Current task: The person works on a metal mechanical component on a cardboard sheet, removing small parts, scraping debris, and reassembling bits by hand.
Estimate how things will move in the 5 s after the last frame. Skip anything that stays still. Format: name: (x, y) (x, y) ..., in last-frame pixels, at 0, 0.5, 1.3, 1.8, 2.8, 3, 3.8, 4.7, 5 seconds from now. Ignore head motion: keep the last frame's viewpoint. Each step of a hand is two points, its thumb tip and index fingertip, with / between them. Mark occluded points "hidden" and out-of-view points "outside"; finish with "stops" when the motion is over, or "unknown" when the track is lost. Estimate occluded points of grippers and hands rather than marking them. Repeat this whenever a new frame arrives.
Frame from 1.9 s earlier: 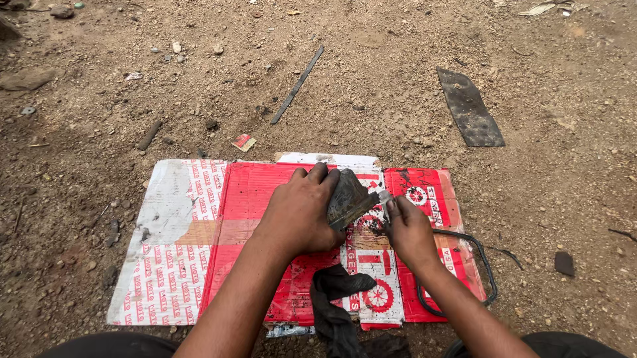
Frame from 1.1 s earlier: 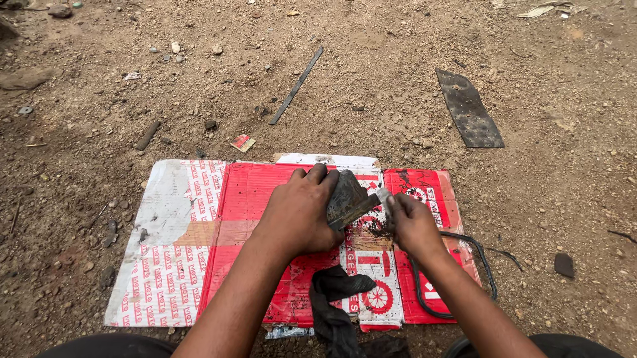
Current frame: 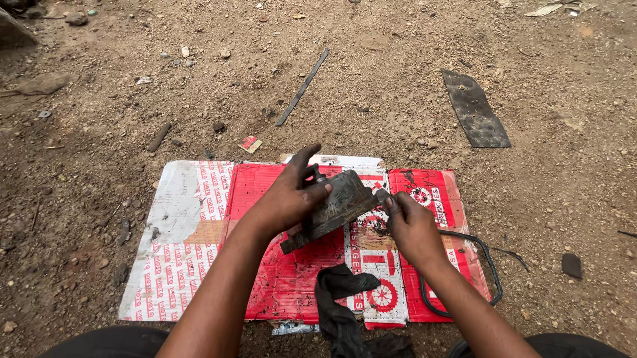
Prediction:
greasy metal engine cover: (335, 207) (341, 210) (352, 218) (329, 222) (330, 230) (331, 232) stops
small metal scraper blade: (383, 197) (372, 206) (378, 198) (362, 199) (403, 178) (357, 217) (367, 228) (390, 224) (367, 232)
left hand: (331, 188)/(318, 146) (330, 183)/(318, 179) (346, 184)/(339, 183) (343, 177)/(328, 180) (327, 185)/(319, 184) (331, 188)/(324, 186) (333, 189)/(324, 188) (335, 188)/(329, 187) (334, 188)/(329, 188)
right hand: (388, 203)/(394, 212) (371, 217)/(379, 221) (381, 202)/(382, 222) (365, 203)/(366, 224) (415, 180)/(404, 197) (358, 218)/(363, 232) (373, 233)/(386, 232) (393, 231)/(400, 231) (386, 230)/(394, 233)

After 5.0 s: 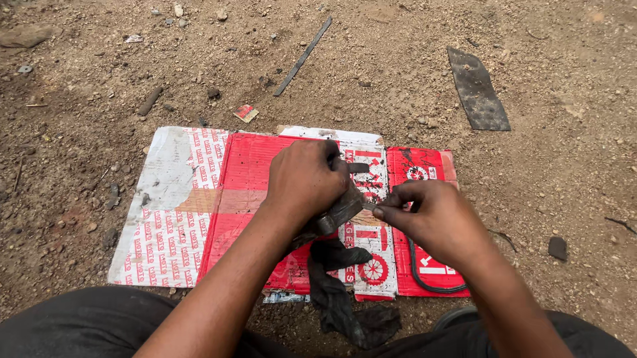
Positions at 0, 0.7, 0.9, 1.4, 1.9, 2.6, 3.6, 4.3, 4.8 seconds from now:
small metal scraper blade: (369, 207) (362, 223) (409, 202) (364, 205) (367, 206) (363, 209) (363, 207) (358, 204) (390, 179)
right hand: (390, 205)/(397, 209) (365, 222)/(377, 221) (414, 205)/(426, 206) (370, 208)/(387, 209) (370, 213)/(392, 215) (367, 214)/(386, 219) (374, 215)/(382, 224) (386, 206)/(389, 216) (399, 188)/(399, 196)

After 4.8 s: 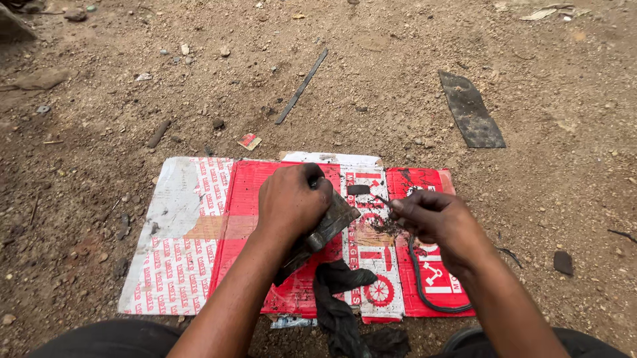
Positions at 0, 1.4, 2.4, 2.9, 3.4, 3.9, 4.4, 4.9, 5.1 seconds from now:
greasy metal engine cover: (326, 224) (345, 217) (342, 219) (344, 221) (338, 217) (340, 220) (345, 228) (308, 218) (304, 216)
small metal scraper blade: (384, 201) (376, 196) (375, 217) (386, 204) (411, 198) (383, 217) (394, 191) (381, 193) (376, 196)
left hand: (324, 182)/(321, 177) (359, 186)/(316, 166) (353, 199)/(323, 170) (356, 201)/(328, 171) (349, 197)/(320, 170) (351, 200)/(326, 169) (361, 212)/(325, 186) (301, 179)/(269, 198) (283, 172)/(254, 218)
right hand: (393, 208)/(393, 216) (391, 210)/(387, 200) (382, 219)/(390, 223) (393, 207)/(405, 215) (419, 202)/(420, 208) (391, 222)/(392, 215) (400, 200)/(405, 208) (387, 196)/(376, 210) (385, 202)/(372, 210)

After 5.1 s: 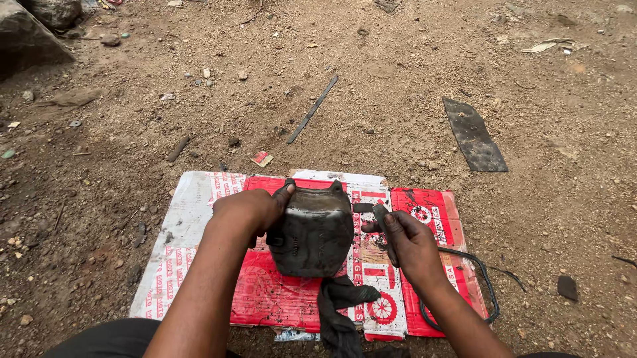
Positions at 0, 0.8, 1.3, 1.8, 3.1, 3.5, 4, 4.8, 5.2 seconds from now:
greasy metal engine cover: (311, 230) (343, 244) (365, 258) (367, 256) (367, 259) (368, 261) (354, 260) (350, 268) (369, 237)
small metal scraper blade: (380, 213) (383, 214) (387, 216) (390, 216) (389, 217) (388, 216) (389, 224) (374, 241) (432, 192)
left hand: (292, 188)/(263, 231) (347, 188)/(327, 215) (377, 210)/(352, 238) (371, 204)/(348, 236) (378, 208)/(357, 235) (382, 210)/(358, 239) (362, 205)/(345, 229) (368, 212)/(349, 233) (356, 195)/(343, 227)
right hand: (389, 218)/(376, 226) (391, 220)/(397, 231) (401, 236)/(405, 234) (401, 229)/(406, 228) (406, 237)/(409, 226) (402, 232)/(406, 225) (398, 226)/(401, 243) (377, 244)/(382, 248) (439, 195)/(436, 214)

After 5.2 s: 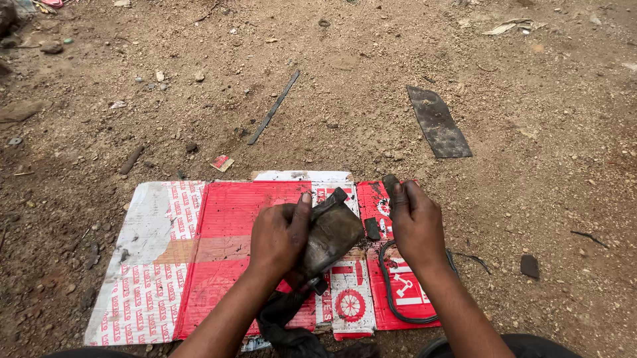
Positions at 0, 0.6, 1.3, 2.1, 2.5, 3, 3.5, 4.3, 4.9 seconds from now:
greasy metal engine cover: (326, 237) (330, 249) (332, 248) (339, 255) (327, 240) (322, 239) (306, 239) (318, 241) (314, 240)
small metal scraper blade: (390, 184) (344, 213) (349, 214) (352, 216) (375, 199) (346, 209) (349, 217) (353, 230) (346, 233)
left hand: (309, 195)/(301, 228) (324, 205)/(312, 233) (326, 208)/(316, 235) (331, 215)/(319, 237) (308, 193)/(304, 227) (325, 212)/(323, 214) (341, 233)/(338, 226) (310, 215)/(319, 209) (310, 214)/(319, 208)
right hand: (396, 187)/(396, 206) (349, 215)/(358, 221) (353, 215)/(361, 226) (356, 217)/(364, 228) (381, 202)/(393, 220) (350, 219)/(350, 215) (345, 223)/(344, 210) (363, 237)/(369, 231) (353, 240)/(360, 232)

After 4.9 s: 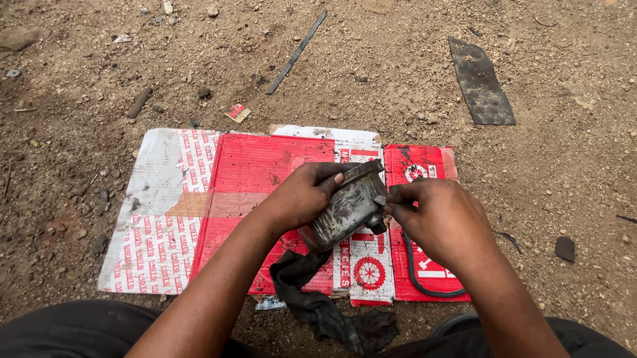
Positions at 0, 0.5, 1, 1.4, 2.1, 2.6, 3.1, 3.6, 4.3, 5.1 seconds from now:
small metal scraper blade: (381, 201) (380, 206) (371, 189) (383, 208) (387, 210) (381, 185) (383, 198) (384, 198) (375, 182) (376, 194)
right hand: (390, 209)/(396, 200) (385, 213)/(395, 206) (378, 197)/(383, 189) (389, 215)/(396, 205) (392, 215)/(398, 209) (388, 192)/(393, 185) (391, 205)/(398, 198) (389, 205)/(396, 196) (380, 189)/(390, 178) (381, 201)/(386, 192)

